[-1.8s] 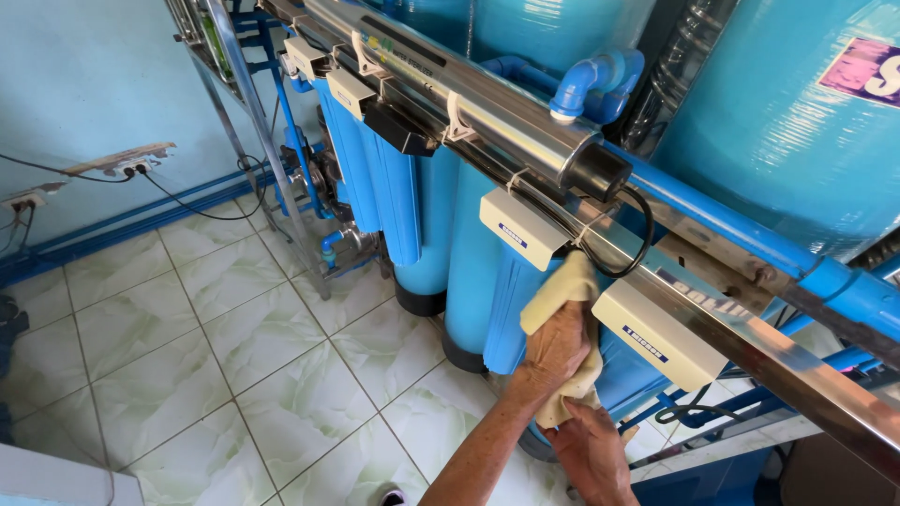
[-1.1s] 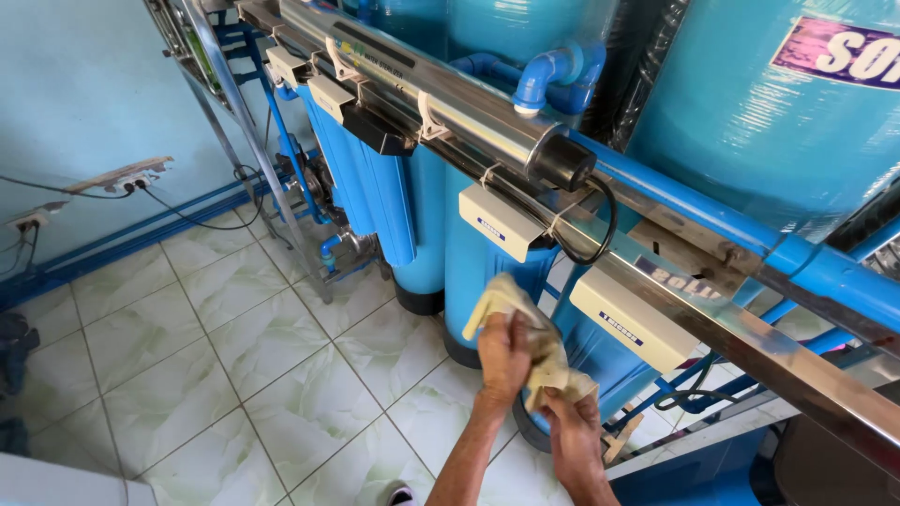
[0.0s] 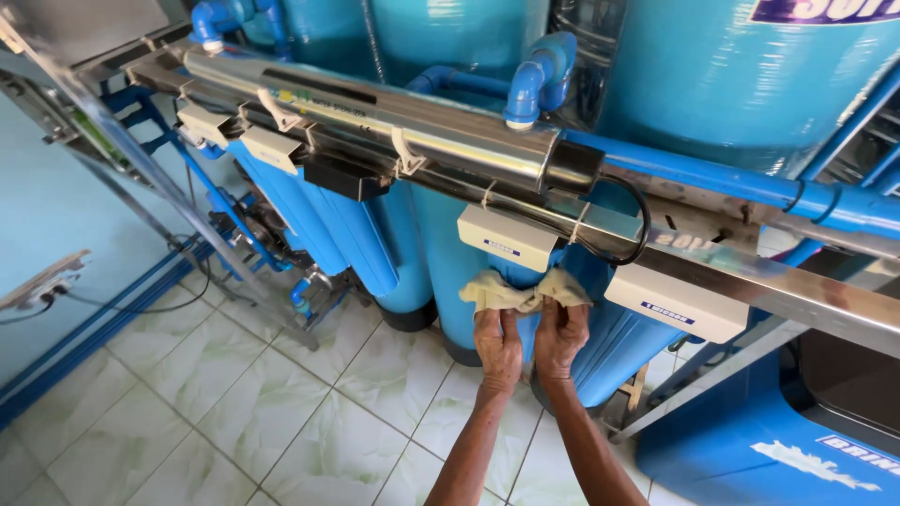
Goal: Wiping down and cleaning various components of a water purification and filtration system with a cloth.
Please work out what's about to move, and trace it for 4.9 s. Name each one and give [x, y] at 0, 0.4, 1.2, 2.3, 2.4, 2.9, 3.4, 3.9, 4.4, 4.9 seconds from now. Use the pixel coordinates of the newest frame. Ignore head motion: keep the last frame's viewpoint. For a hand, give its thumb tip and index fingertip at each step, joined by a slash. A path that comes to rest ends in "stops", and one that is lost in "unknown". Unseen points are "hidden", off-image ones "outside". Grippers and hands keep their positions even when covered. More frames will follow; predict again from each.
pale yellow cloth: [525, 294] [516, 314] [515, 310] [523, 306] [518, 313] [518, 301] [506, 319] [521, 299] [503, 323] [455, 274]
left hand: [511, 307]/[513, 293] [503, 325]/[507, 319] [497, 311]/[499, 312] [521, 318]/[526, 309] [514, 324]/[521, 318] [536, 324]/[525, 296] [486, 321]/[490, 313] [522, 302]/[507, 277] [481, 321]/[486, 312] [470, 275]/[477, 268]
right hand: [550, 295]/[557, 286] [535, 318]/[539, 312] [516, 325]/[515, 309] [559, 296]/[569, 274] [555, 306]/[561, 286] [562, 280]/[566, 262] [512, 335]/[525, 312] [516, 321]/[521, 305] [507, 334]/[519, 317] [496, 329]/[499, 308]

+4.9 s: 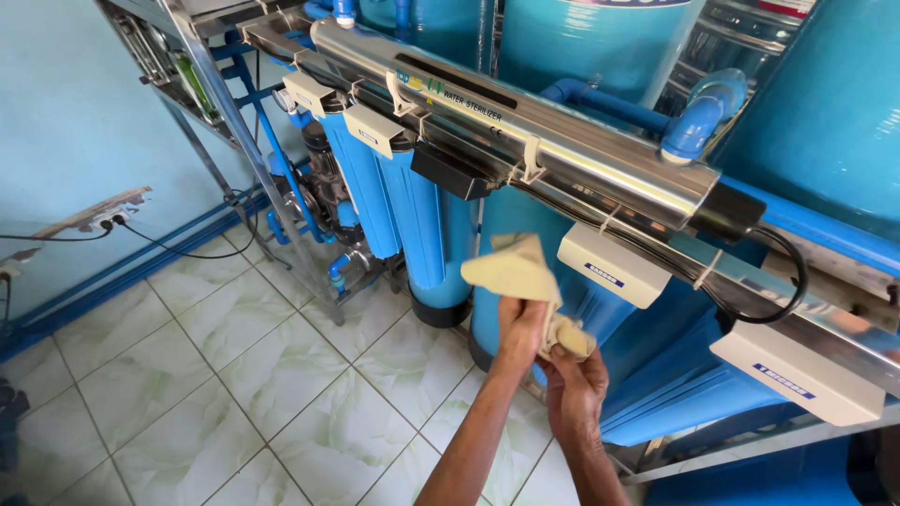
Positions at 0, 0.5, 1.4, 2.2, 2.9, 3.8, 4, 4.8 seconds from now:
pale yellow cloth: [527, 285] [558, 281] [573, 319] [566, 277] [513, 246] [463, 231] [431, 230] [426, 227]
left hand: [542, 289]/[548, 283] [589, 318]/[590, 298] [527, 322]/[529, 313] [501, 298]/[511, 285] [473, 281]/[480, 266] [430, 261]/[437, 247] [416, 261]/[421, 249] [408, 253]/[411, 233]
right hand: [561, 349]/[566, 328] [592, 361]/[596, 340] [597, 321]/[652, 296] [600, 290]/[646, 272] [522, 246]/[548, 217] [496, 232]/[501, 199] [458, 229]/[467, 200] [463, 228]/[469, 197]

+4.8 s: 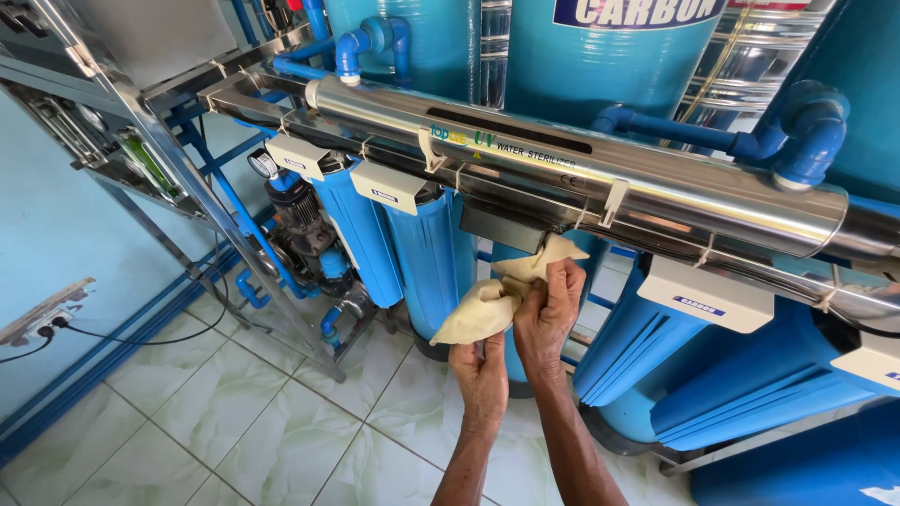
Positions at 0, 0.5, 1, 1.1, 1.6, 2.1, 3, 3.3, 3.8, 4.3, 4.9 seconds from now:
pale yellow cloth: [506, 292] [487, 263] [499, 254] [481, 252] [498, 266] [516, 284] [542, 295] [449, 251] [469, 250] [468, 283] [511, 229]
left hand: [497, 325]/[490, 302] [508, 276]/[505, 264] [526, 276]/[521, 263] [504, 271]/[501, 270] [527, 302]/[523, 288] [515, 282]/[524, 267] [541, 313]/[545, 294] [488, 264]/[498, 266] [484, 263]/[491, 258] [468, 321]/[470, 287] [555, 261]/[554, 224]
right hand: [541, 285]/[549, 254] [537, 290]/[548, 262] [539, 309]/[547, 276] [526, 306]/[532, 273] [530, 329]/[536, 300] [550, 328]/[552, 300] [560, 335]/[559, 303] [545, 271]/[548, 241] [530, 285]/[547, 246] [538, 332]/[560, 289] [566, 358]/[562, 346]

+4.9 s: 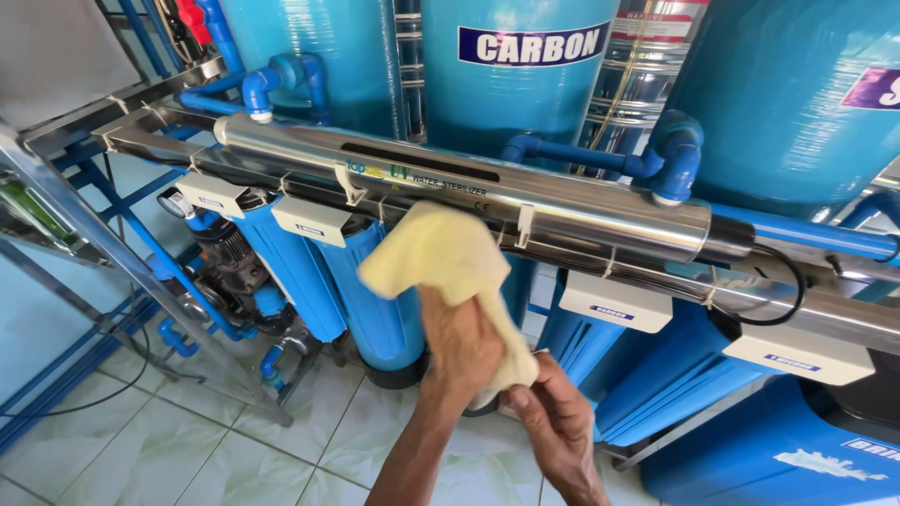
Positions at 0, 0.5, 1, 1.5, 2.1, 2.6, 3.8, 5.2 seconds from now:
pale yellow cloth: [450, 267] [610, 233] [544, 205] [621, 240] [561, 226] [551, 274] [707, 206] [728, 214]
left hand: [495, 295]/[491, 260] [652, 252]/[637, 223] [584, 227]/[574, 207] [667, 270]/[672, 246] [576, 229]/[570, 221] [578, 249]/[560, 248] [768, 314]/[735, 261] [792, 311]/[773, 273]
right hand: [516, 391]/[511, 380] [628, 366]/[630, 353] [574, 347]/[566, 336] [620, 364]/[612, 353] [626, 361]/[621, 347] [599, 411]/[587, 376] [719, 160]/[711, 152] [732, 160]/[724, 137]

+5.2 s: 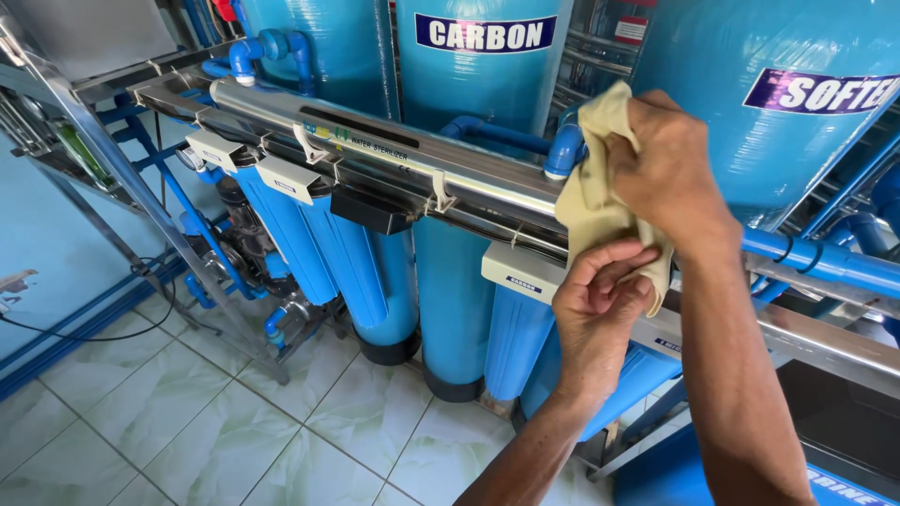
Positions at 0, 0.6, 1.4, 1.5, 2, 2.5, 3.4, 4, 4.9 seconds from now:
pale yellow cloth: [602, 190] [607, 191] [593, 220] [585, 220] [474, 404] [443, 459] outside outside outside
left hand: [649, 286]/[636, 248] [649, 310]/[601, 244] [649, 340]/[635, 328] [642, 342]/[629, 326] [481, 415]/[481, 394] [427, 435]/[451, 423] [520, 453]/[537, 452] [570, 476]/[555, 456] outside/[738, 500]
right hand: [611, 140]/[601, 116] [614, 180]/[596, 155] [621, 261]/[590, 223] [614, 260]/[586, 224] [490, 428]/[470, 414] [464, 470]/[446, 448] outside/[570, 484] outside/[656, 476] outside/[784, 493]

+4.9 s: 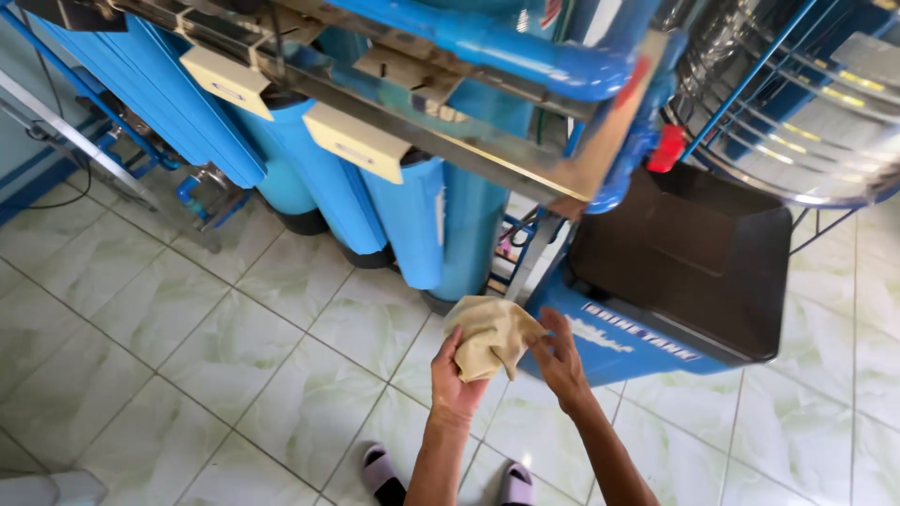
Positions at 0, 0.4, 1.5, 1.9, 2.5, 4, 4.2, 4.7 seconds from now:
pale yellow cloth: [492, 335] [540, 313] [652, 198] hidden hidden [551, 240] [573, 213] [537, 248]
left hand: [455, 324]/[477, 313] [525, 305]/[537, 295] [641, 232]/[631, 214] [587, 180]/[566, 175] [586, 170]/[572, 166] [540, 254]/[538, 235] [562, 215]/[555, 206] [514, 257]/[512, 249]
right hand: [529, 334]/[535, 312] [569, 319]/[564, 305] [660, 206]/[643, 189] [626, 150]/[638, 134] [612, 153]/[622, 145] [563, 260]/[560, 244] [599, 228]/[591, 208] [590, 254]/[580, 240]

